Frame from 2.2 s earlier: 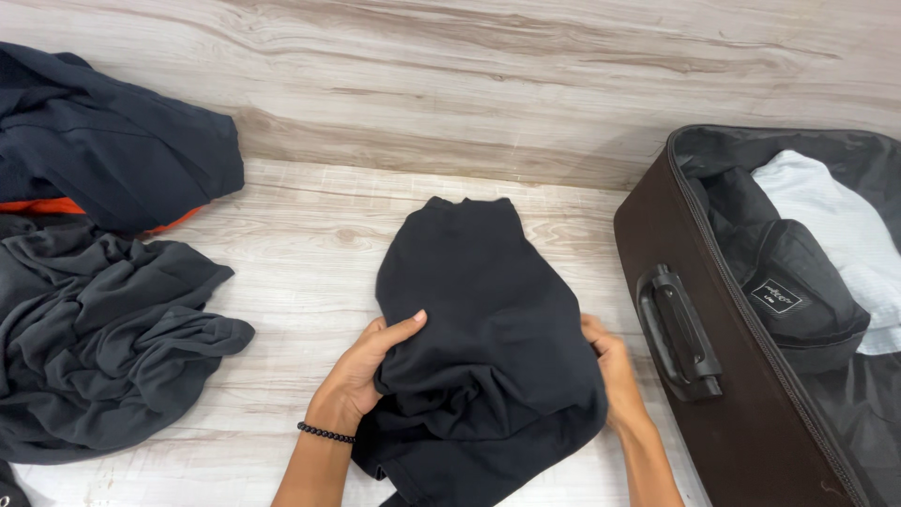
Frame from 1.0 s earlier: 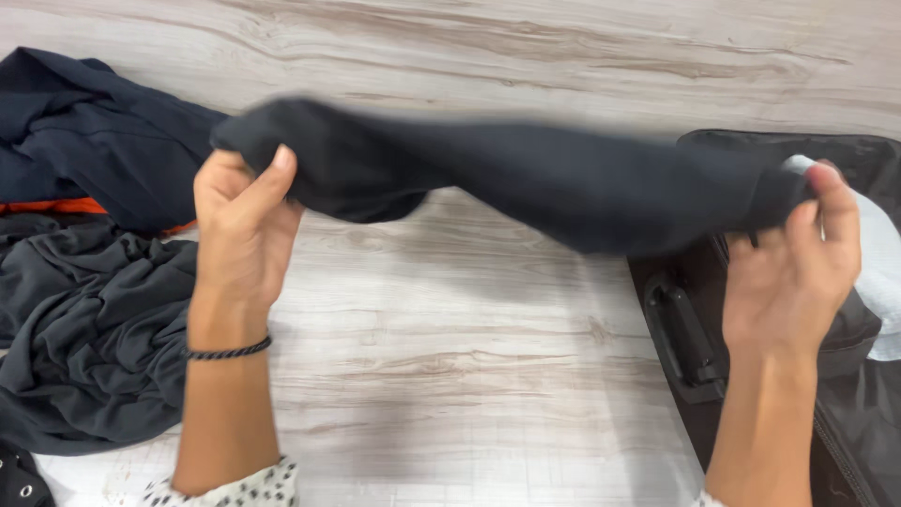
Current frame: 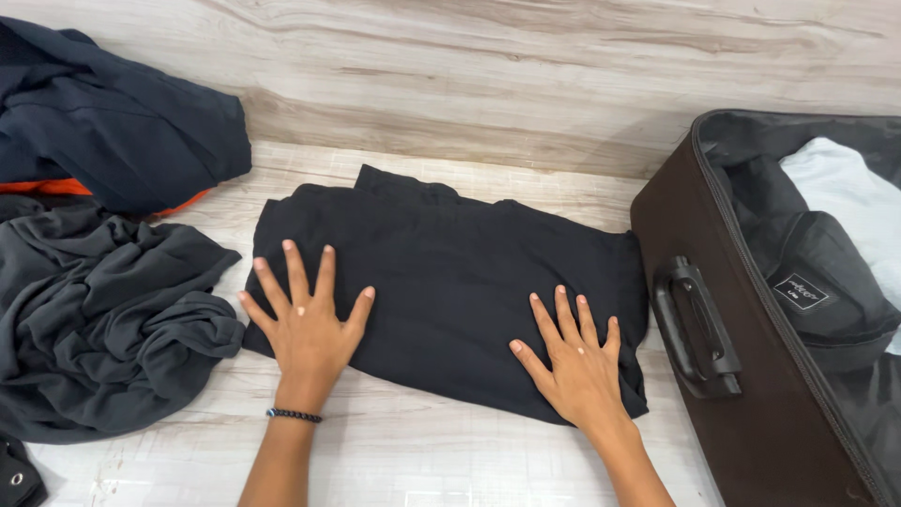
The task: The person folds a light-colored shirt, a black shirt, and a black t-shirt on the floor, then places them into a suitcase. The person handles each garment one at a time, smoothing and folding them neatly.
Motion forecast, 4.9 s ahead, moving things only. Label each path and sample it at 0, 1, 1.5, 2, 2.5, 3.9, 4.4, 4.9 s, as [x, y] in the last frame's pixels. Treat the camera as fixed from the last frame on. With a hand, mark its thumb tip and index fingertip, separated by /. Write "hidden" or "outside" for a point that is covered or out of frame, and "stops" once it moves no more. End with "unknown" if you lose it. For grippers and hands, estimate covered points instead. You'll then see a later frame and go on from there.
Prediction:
black t-shirt: [450, 293] [424, 319] [412, 316] [457, 336] [448, 332] [461, 330] [460, 340] [461, 347]
left hand: [373, 294]/[333, 254] [465, 329]/[435, 282] [463, 326]/[436, 284] [424, 299]/[412, 275] [428, 254]/[401, 210] [464, 289]/[442, 243] [450, 315]/[435, 277] [402, 302]/[383, 300]
right hand: [516, 347]/[537, 300] [462, 227]/[457, 209] [421, 193]/[433, 202] [515, 237]/[521, 235] [540, 365]/[568, 366] [555, 224]/[568, 194] [483, 352]/[493, 300] [519, 341]/[525, 315]

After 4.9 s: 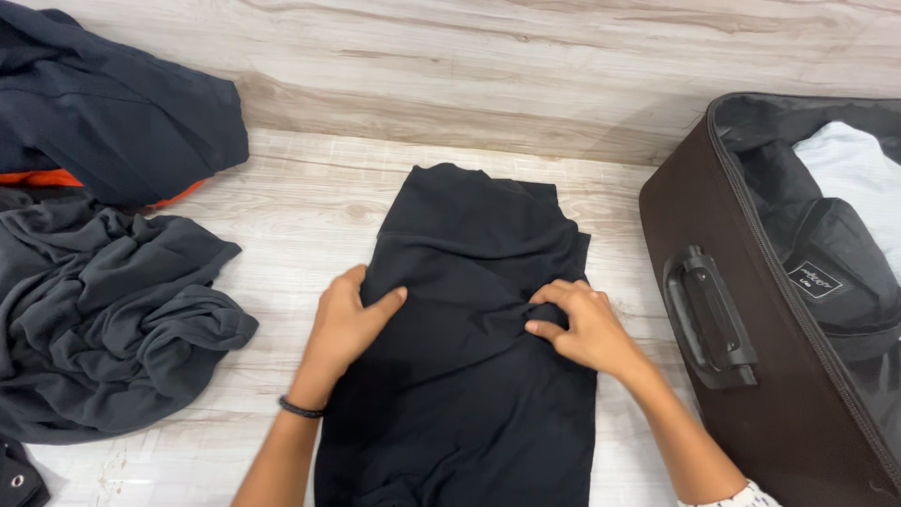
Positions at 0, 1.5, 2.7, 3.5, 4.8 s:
black t-shirt: [467, 335] [493, 271] [489, 336] [520, 325] outside
left hand: [407, 290]/[386, 287] [416, 248]/[402, 208] [389, 348]/[361, 348] [496, 322]/[475, 265] [602, 334]/[610, 322]
right hand: [527, 329]/[532, 302] [551, 239]/[558, 193] [522, 318]/[532, 272] [559, 332]/[556, 303] [781, 452]/[809, 424]

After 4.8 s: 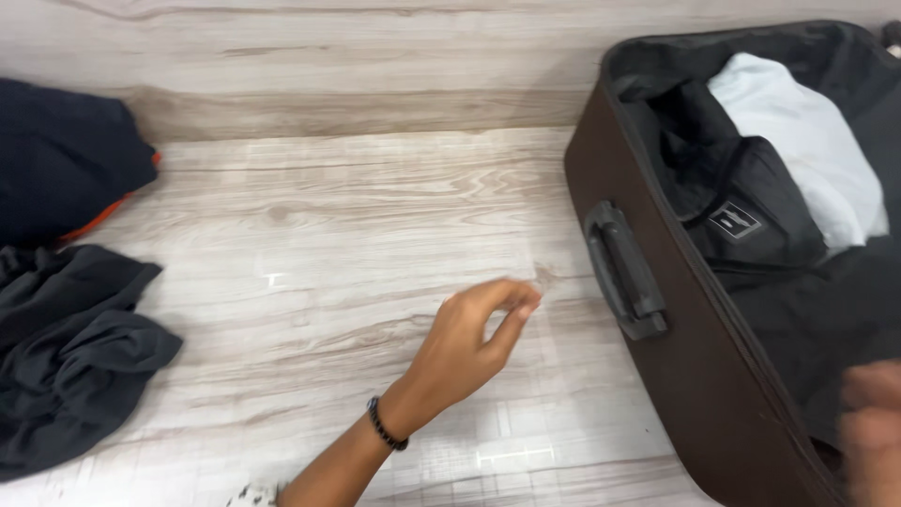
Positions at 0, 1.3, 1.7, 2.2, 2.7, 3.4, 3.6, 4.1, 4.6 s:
dark gray polo shirt with red logo: [70, 355] [123, 306] [138, 302] [257, 290] [282, 295] [327, 292] [335, 292] [340, 294] [360, 343]
left hand: [534, 307]/[544, 295] [415, 329]/[412, 309] [385, 305]/[390, 298] [433, 338]/[419, 325] [462, 369]/[445, 374] [421, 334]/[411, 342] [424, 337]/[417, 341] [380, 294]/[346, 263] [389, 316]/[386, 346]
right hand: [711, 410]/[737, 379] [469, 275]/[454, 270] [447, 301]/[441, 276] [505, 275]/[501, 261] [462, 283]/[477, 261] [447, 296]/[450, 287] [429, 309]/[439, 298] [423, 334]/[449, 326] [455, 280]/[467, 258]

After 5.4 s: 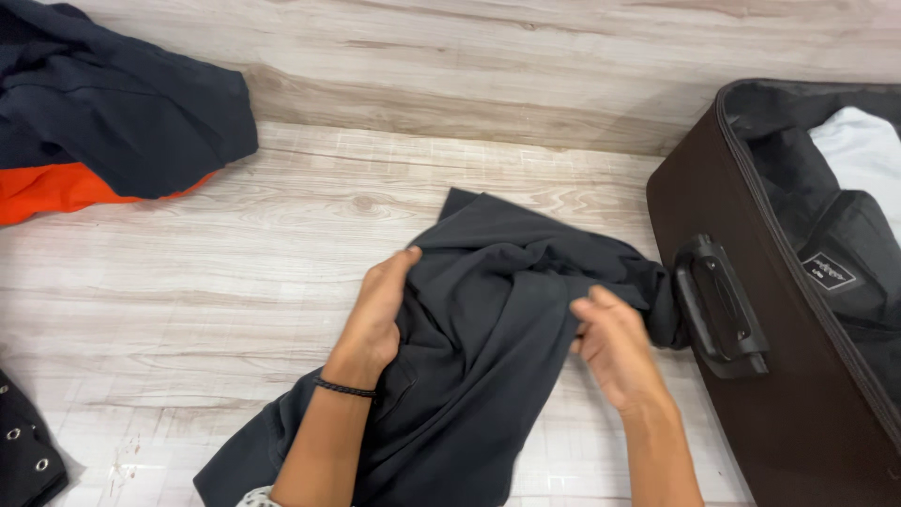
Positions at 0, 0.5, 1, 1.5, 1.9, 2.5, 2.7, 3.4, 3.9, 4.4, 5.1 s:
dark gray polo shirt with red logo: [472, 345] [500, 326] [522, 313] [513, 230] [466, 257] stops
left hand: [413, 249]/[432, 258] [388, 257]/[428, 266] [357, 293]/[358, 261] [323, 44]/[294, 68] [457, 302]/[413, 258] [465, 338]/[439, 267] [436, 315]/[404, 253] [397, 271]/[408, 289] [405, 285]/[399, 274] [421, 289]/[422, 272] [418, 292]/[428, 290]
right hand: [577, 304]/[573, 310] [667, 277]/[629, 274] [775, 327]/[754, 296] [747, 121]/[743, 114] [531, 295]/[553, 280] [532, 298]/[546, 291] [537, 295]/[552, 297] [505, 323]/[512, 298] [528, 294]/[538, 301] [515, 305]/[515, 301] [549, 274]/[536, 277]

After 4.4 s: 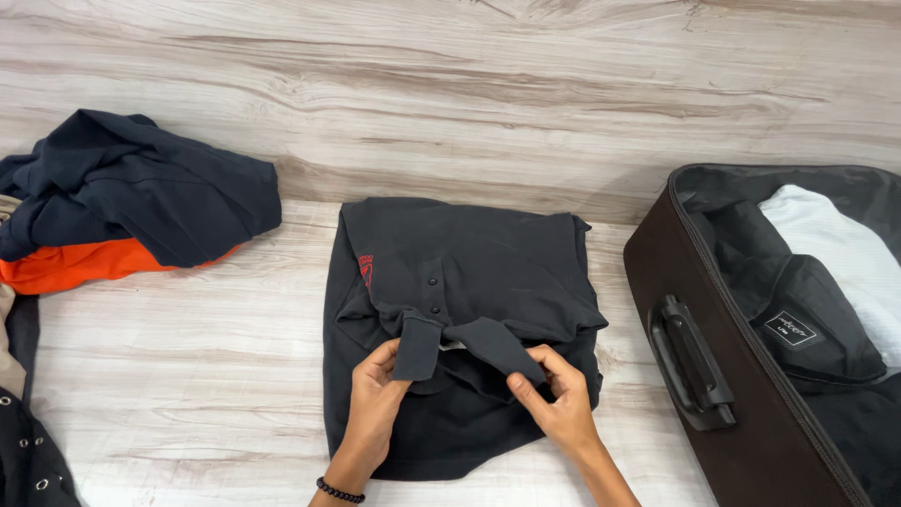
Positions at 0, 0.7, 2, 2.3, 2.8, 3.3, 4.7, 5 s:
dark gray polo shirt with red logo: [462, 331] [462, 328] [465, 338] [464, 339] [464, 340] [464, 340] [457, 351] [459, 356]
left hand: [422, 360]/[424, 343] [420, 362]/[429, 361] [431, 368]/[441, 360] [389, 343]/[421, 346] [384, 338]/[411, 350] [393, 355]/[364, 331] [362, 345]/[352, 334] [332, 351]/[326, 336]
right hand: [510, 374]/[510, 371] [540, 345]/[529, 348] [568, 343]/[553, 345] [571, 342]/[552, 339] [570, 345]/[562, 341] [578, 350]/[610, 318] [590, 339]/[585, 328] [645, 327]/[637, 320]

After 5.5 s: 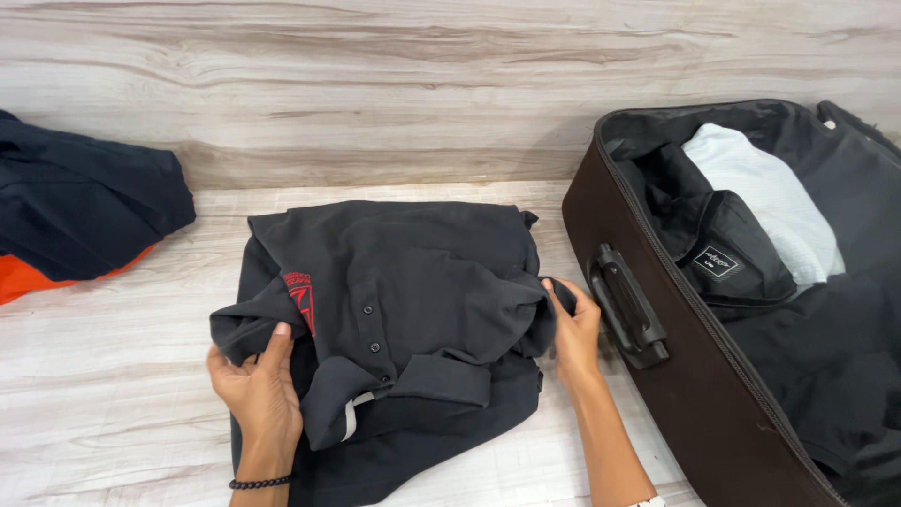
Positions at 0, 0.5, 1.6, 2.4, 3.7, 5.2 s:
dark gray polo shirt with red logo: [391, 338] [398, 343] [396, 345] [394, 346] [399, 349] [406, 350]
left hand: [280, 327]/[237, 316] [224, 332]/[196, 335] [480, 395]/[477, 334] [584, 354]/[551, 305] [461, 328]/[462, 324] [453, 305]/[443, 265]
right hand: [549, 278]/[543, 274] [611, 273]/[589, 257] [578, 288]/[615, 240] [547, 314]/[549, 266] [500, 369]/[504, 356] [583, 296]/[577, 294]

